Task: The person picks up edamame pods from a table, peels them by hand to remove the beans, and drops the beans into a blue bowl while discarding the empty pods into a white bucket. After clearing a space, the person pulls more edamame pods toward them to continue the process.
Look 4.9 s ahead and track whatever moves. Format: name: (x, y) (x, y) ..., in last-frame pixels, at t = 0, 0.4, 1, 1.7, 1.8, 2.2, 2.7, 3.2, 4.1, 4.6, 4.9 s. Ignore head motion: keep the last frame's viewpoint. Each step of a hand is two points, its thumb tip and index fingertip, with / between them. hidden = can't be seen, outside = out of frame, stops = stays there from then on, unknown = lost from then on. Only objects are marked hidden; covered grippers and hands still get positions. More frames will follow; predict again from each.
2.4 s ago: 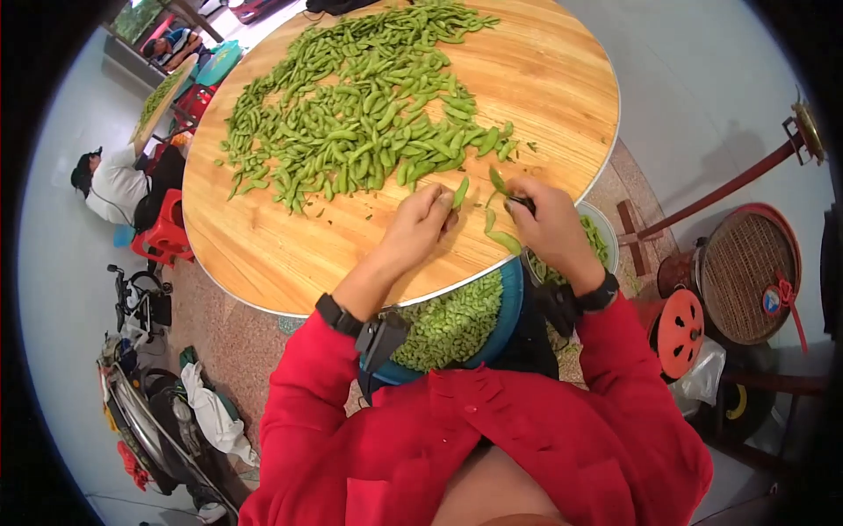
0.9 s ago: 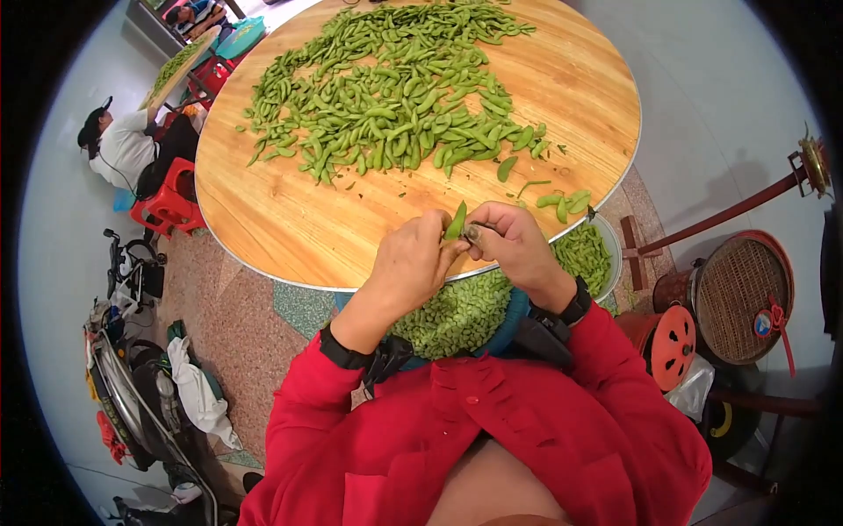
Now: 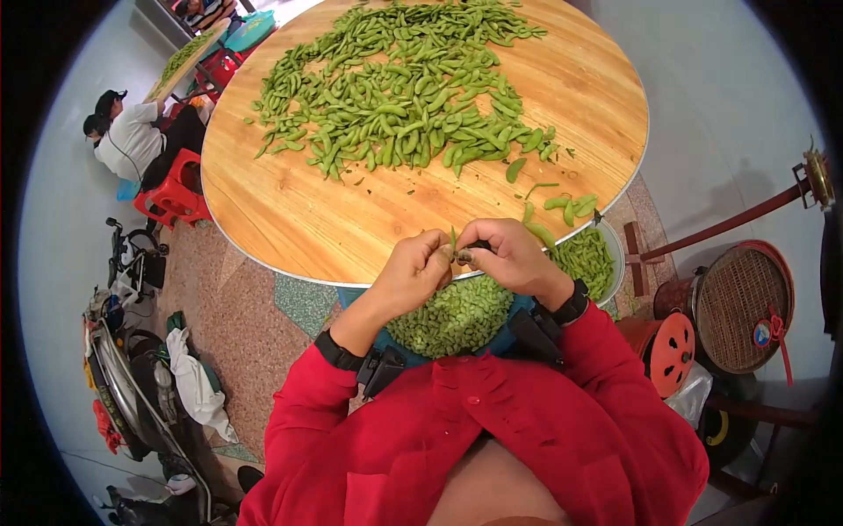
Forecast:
small black peeling tool: (472, 250) (474, 251) (556, 201) (503, 197) (501, 203) (468, 208) (461, 219) (461, 219) (456, 238) (456, 248) (541, 212)
green edamame pod: (453, 243) (451, 253) (510, 193) stops
green edamame pod: hidden hidden hidden hidden (440, 147) (453, 193) (452, 199) (452, 200) (438, 231) (429, 239) (518, 198)
left hand: (452, 248)/(449, 261) (431, 287)/(434, 283) (449, 163)/(440, 158) (441, 161)/(434, 157) (435, 157)/(433, 156) (437, 201)/(444, 197) (438, 211)/(438, 211) (445, 220)/(431, 213) (435, 219)/(437, 233) (436, 242)/(437, 240) (452, 309)/(451, 301)
right hand: (470, 255)/(461, 253) (472, 255)/(466, 248) (550, 199)/(545, 199) (503, 202)/(490, 197) (498, 205)/(484, 202) (470, 209)/(453, 205) (462, 219)/(450, 221) (460, 218)/(448, 218) (451, 245)/(444, 248) (451, 248)/(445, 247) (540, 213)/(533, 200)

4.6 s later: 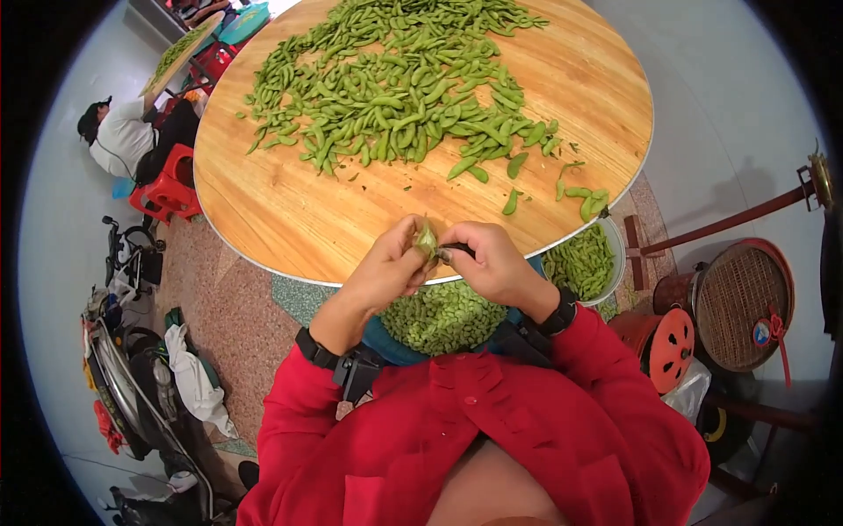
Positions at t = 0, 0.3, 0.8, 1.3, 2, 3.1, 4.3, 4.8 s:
small black peeling tool: (454, 250) (544, 211) (516, 205) (474, 200) (461, 206) (452, 216) (449, 252) (424, 275)
green edamame pod: (427, 241) (521, 196) hidden hidden hidden hidden hidden hidden
green edamame pod: hidden hidden hidden (460, 192) (445, 195) (433, 219) hidden hidden
green edamame pod: hidden hidden hidden (442, 210) (434, 260) (434, 260) hidden hidden
left hand: (434, 244)/(435, 241) (450, 314)/(449, 306) (476, 164)/(460, 153) (439, 207)/(447, 193) (434, 213)/(432, 198) (433, 190)/(436, 204) (426, 295)/(418, 292) (397, 313)/(393, 308)
right hand: (450, 250)/(443, 248) (543, 212)/(536, 199) (515, 210)/(507, 197) (474, 203)/(455, 202) (461, 206)/(447, 215) (451, 217)/(443, 225) (444, 260)/(443, 250) (424, 282)/(426, 274)

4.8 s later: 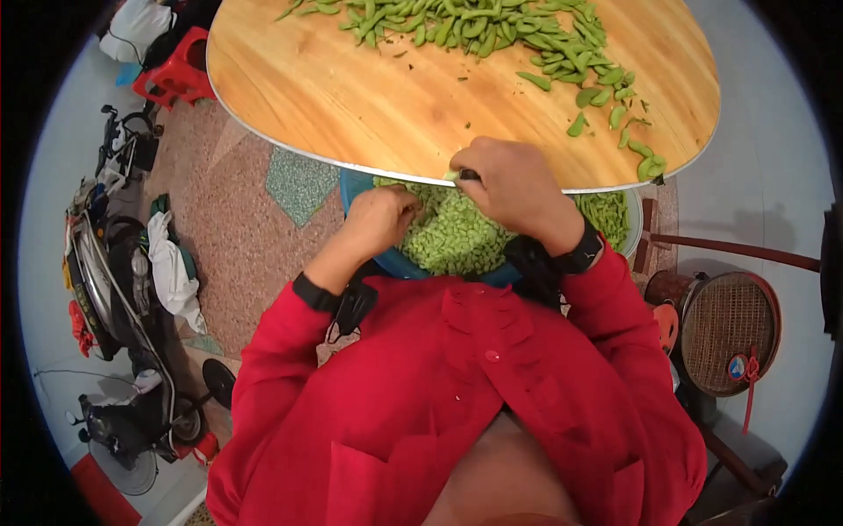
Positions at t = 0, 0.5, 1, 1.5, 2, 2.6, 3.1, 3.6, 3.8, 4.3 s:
small black peeling tool: (468, 175) (492, 241) (483, 201) hidden hidden (508, 197) hidden hidden hidden hidden
left hand: (414, 214)/(411, 209) (422, 214)/(422, 210) (403, 215)/(411, 204) (415, 230)/(418, 231) (438, 242)/(435, 235) (476, 224)/(479, 211) (459, 218)/(460, 213) (431, 228)/(434, 230) (450, 240)/(449, 247) (570, 141)/(560, 158)
right hand: (466, 183)/(471, 174) (501, 247)/(498, 237) (481, 207)/(481, 196) (468, 193)/(474, 175) (497, 189)/(505, 180) (499, 208)/(492, 198) (518, 193)/(520, 184) (528, 200)/(531, 193) (526, 207)/(530, 202) (527, 209)/(531, 214)

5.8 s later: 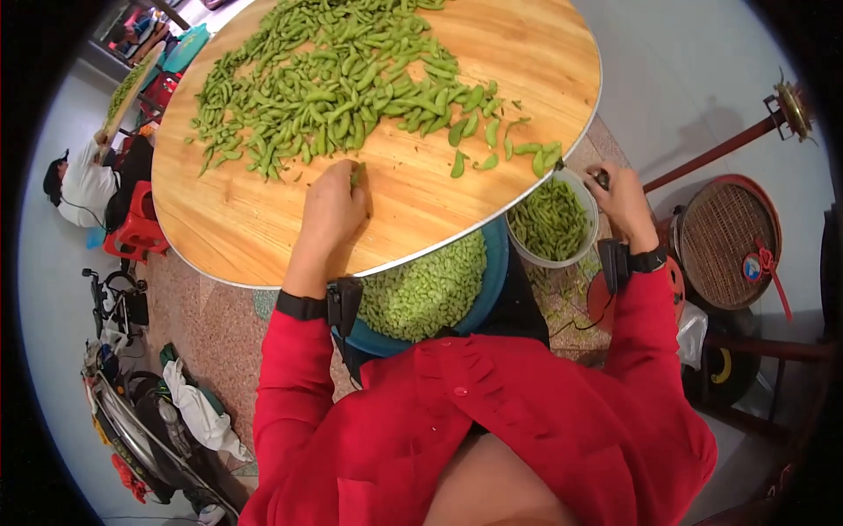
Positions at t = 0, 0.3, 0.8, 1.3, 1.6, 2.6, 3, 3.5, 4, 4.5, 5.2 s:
small black peeling tool: (601, 178) (455, 173) (526, 97) (540, 70) (511, 112) (451, 163) (415, 194) (405, 234) (409, 236) (408, 234) (411, 248)
green edamame pod: (354, 176) (360, 171) (355, 166) (361, 168) (326, 177) stops
green edamame pod: hidden hidden hidden (522, 94) (479, 140) (416, 182) (364, 203) (383, 220) (395, 218) (391, 223) (381, 245)
left hand: (355, 186)/(351, 169) (355, 179)/(351, 171) (347, 178)/(345, 172) (354, 179)/(348, 175) (410, 175)/(399, 150) (418, 194)/(430, 182) (372, 222)/(361, 225) (384, 242)/(366, 246) (394, 243)/(374, 246) (385, 226)/(387, 241) (373, 239)/(385, 235)
right hand: (590, 184)/(592, 169) (453, 166)/(440, 154) (522, 102)/(515, 88) (525, 83)/(522, 81) (488, 119)/(485, 120) (424, 180)/(420, 176) (410, 203)/(400, 192) (406, 233)/(388, 233) (408, 232)/(396, 235) (409, 235)/(399, 234) (409, 253)/(400, 249)

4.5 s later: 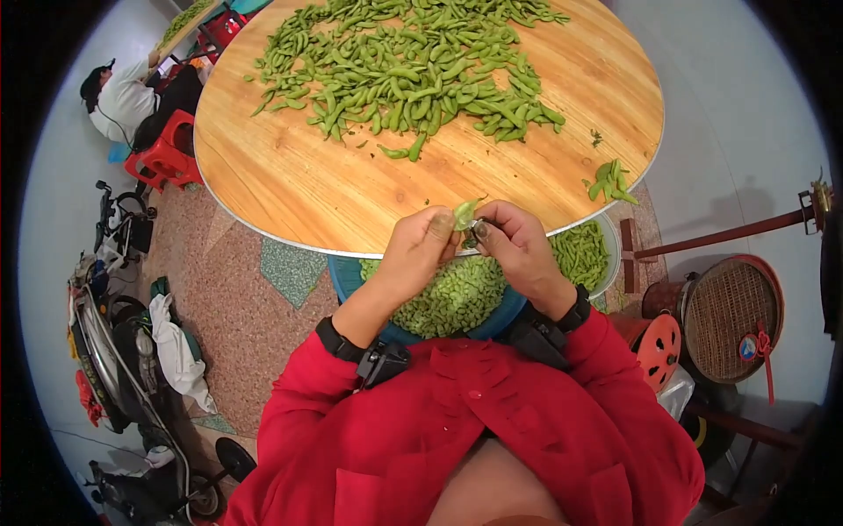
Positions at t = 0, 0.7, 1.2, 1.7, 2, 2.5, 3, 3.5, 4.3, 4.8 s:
small black peeling tool: (478, 230) (474, 244) (617, 257) (609, 169) (656, 213) (482, 209) (492, 228) stops
green edamame pod: (394, 153) (394, 153) (394, 153) (395, 152) (395, 148) (461, 195) (466, 211) (466, 212) (471, 214) (476, 218)
green edamame pod: (465, 214) (446, 234) hidden hidden hidden hidden hidden hidden hidden hidden
left hand: (461, 216)/(454, 231) (440, 226)/(453, 225) (458, 311)/(465, 300) (389, 159)/(380, 148) (397, 154)/(391, 146) (463, 198)/(458, 189) (459, 219)/(462, 203) (458, 220)/(457, 197) (464, 225)/(458, 214) (472, 233)/(460, 224)
right hand: (479, 231)/(469, 227) (471, 248)/(463, 242) (614, 262)/(615, 249) (604, 175)/(610, 168) (653, 213)/(655, 205) (485, 211)/(460, 196) (493, 229)/(475, 211) (488, 226)/(475, 209) (492, 220)/(477, 221) (491, 224)/(482, 225)

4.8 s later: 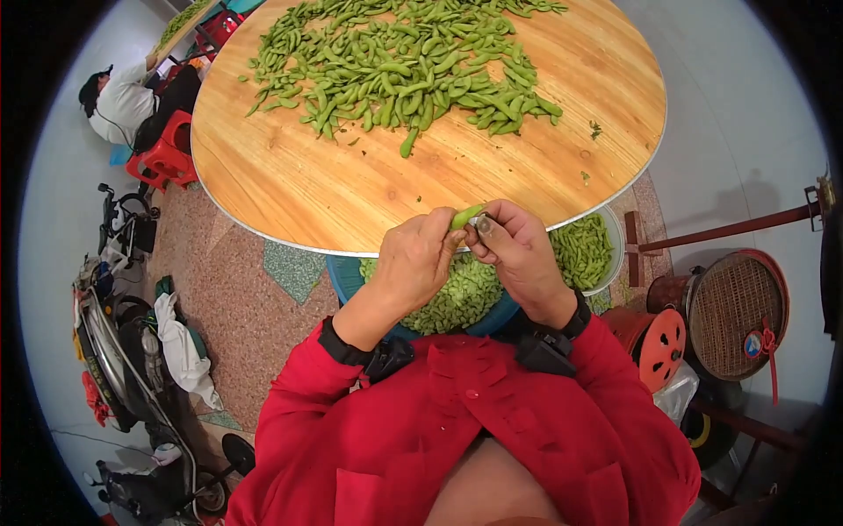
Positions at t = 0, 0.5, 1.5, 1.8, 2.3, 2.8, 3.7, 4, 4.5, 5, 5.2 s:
small black peeling tool: (479, 224) (473, 229) (470, 230) (473, 214) (464, 224) (463, 226) (465, 218) (465, 225) (465, 224) (487, 221) (584, 234)
green edamame pod: (466, 216) (459, 220) (441, 227) (453, 209) (447, 211) (442, 219) (459, 208) (460, 210) (463, 213) (489, 211) (571, 230)
left hand: (461, 232)/(449, 223) (438, 211)/(451, 233) (433, 217)/(446, 219) (443, 206)/(444, 215) (445, 215)/(441, 216) (440, 209)/(446, 211) (452, 225)/(438, 230) (453, 226)/(449, 231) (451, 230)/(451, 226) (431, 210)/(452, 217) (430, 206)/(450, 209)
right hand: (481, 222)/(471, 224) (473, 226)/(468, 228) (464, 229)/(459, 227) (474, 216)/(460, 211) (468, 219)/(456, 220) (461, 227)/(458, 217) (468, 219)/(458, 219) (465, 220)/(455, 218) (467, 218)/(455, 211) (488, 221)/(479, 210) (576, 236)/(573, 218)

